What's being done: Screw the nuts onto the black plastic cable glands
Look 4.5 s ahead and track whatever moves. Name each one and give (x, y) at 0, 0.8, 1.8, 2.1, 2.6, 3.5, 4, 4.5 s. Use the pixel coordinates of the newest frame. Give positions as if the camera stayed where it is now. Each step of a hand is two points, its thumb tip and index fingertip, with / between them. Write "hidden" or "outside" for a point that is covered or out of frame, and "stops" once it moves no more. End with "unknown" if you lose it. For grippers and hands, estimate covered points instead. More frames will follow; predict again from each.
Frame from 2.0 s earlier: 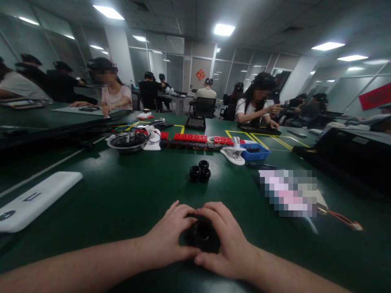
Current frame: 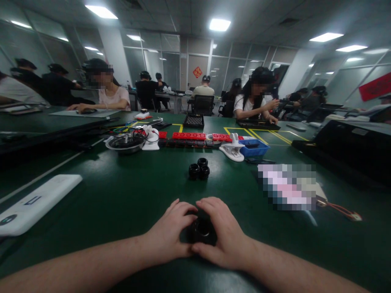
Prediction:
right hand: (195, 250)/(195, 208) (206, 252)/(190, 219) (204, 251)/(191, 220) (195, 251)/(195, 214) (193, 255)/(191, 215) (199, 256)/(192, 215) (198, 254)/(193, 212) (198, 252)/(193, 214)

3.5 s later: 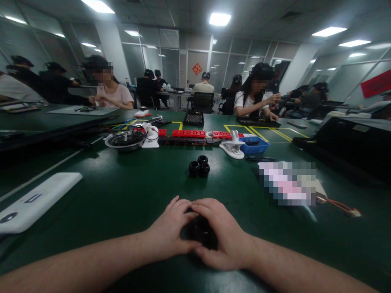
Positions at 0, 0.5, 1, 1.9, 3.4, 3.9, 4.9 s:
black plastic cable gland body: (194, 227) (194, 227) (195, 227) (194, 227) (193, 227) (194, 226) (193, 218)
black plastic gland nut: (203, 228) (203, 226) (203, 226) (203, 226) (203, 225) (204, 224) (200, 215)
left hand: (199, 248)/(204, 220) (199, 249)/(203, 221) (198, 250)/(203, 222) (197, 249)/(203, 221) (198, 248)/(203, 222) (198, 247)/(203, 215) (196, 234)/(199, 213)
right hand: (199, 253)/(192, 212) (198, 250)/(193, 209) (198, 248)/(193, 211) (198, 249)/(193, 211) (196, 246)/(193, 209) (194, 247)/(197, 212) (196, 231)/(201, 198)

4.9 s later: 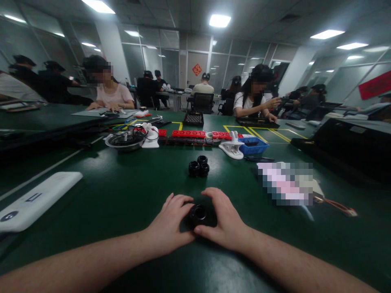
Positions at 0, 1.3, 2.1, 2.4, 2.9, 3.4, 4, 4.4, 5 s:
right hand: (196, 230)/(200, 197) (199, 227)/(197, 194) (232, 177)/(235, 166) (259, 167)/(268, 166) (199, 218)/(206, 189) (194, 235)/(195, 196) (195, 229)/(194, 201) (196, 233)/(195, 198) (198, 232)/(197, 198)

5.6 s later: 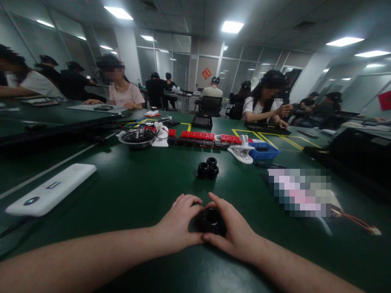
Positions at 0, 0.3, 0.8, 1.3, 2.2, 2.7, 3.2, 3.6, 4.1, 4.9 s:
right hand: (208, 236)/(209, 195) (213, 235)/(214, 193) (210, 236)/(210, 197) (217, 234)/(213, 203) (209, 239)/(210, 201) (210, 238)/(208, 204) (212, 237)/(210, 206) (207, 242)/(210, 201) (213, 236)/(211, 199) (214, 235)/(208, 206)

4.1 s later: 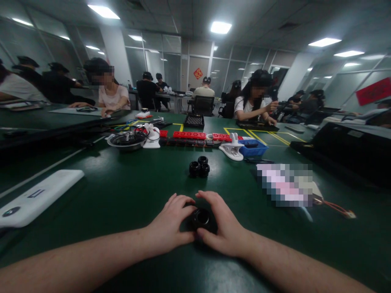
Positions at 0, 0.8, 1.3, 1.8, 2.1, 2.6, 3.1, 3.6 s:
right hand: (202, 231)/(200, 195) (203, 230)/(197, 203) (205, 233)/(196, 206) (204, 234)/(197, 202) (198, 235)/(199, 198) (198, 233)/(199, 199) (204, 233)/(198, 201) (204, 235)/(197, 203)

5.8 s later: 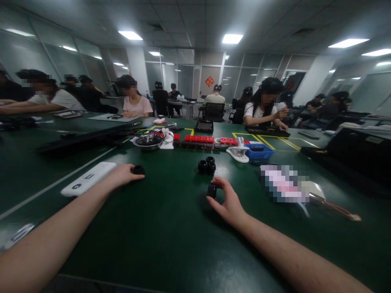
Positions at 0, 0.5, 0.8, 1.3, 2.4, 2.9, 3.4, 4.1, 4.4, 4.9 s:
black plastic gland nut: (212, 191) (212, 195) (206, 211) (132, 148) (131, 166) stops
black cable gland with nut: (210, 160) (210, 160) (210, 160) (210, 160) (210, 160) (210, 160) (219, 163) (202, 202) stops
left hand: (147, 175)/(139, 172) (188, 191)/(189, 179) (208, 227)/(218, 208) (141, 149)/(136, 148) (145, 162)/(135, 147) (248, 247)/(251, 221) (242, 243)/(248, 221) (202, 230)/(211, 185) (204, 223)/(214, 190) (204, 223)/(214, 186)
right hand: (211, 197)/(214, 178) (210, 203)/(211, 187) (208, 225)/(201, 204) (209, 205)/(204, 192) (211, 196)/(207, 188) (215, 150)/(213, 151) (217, 158)/(217, 162) (194, 213)/(196, 198) (199, 213)/(199, 191) (203, 214)/(201, 189)

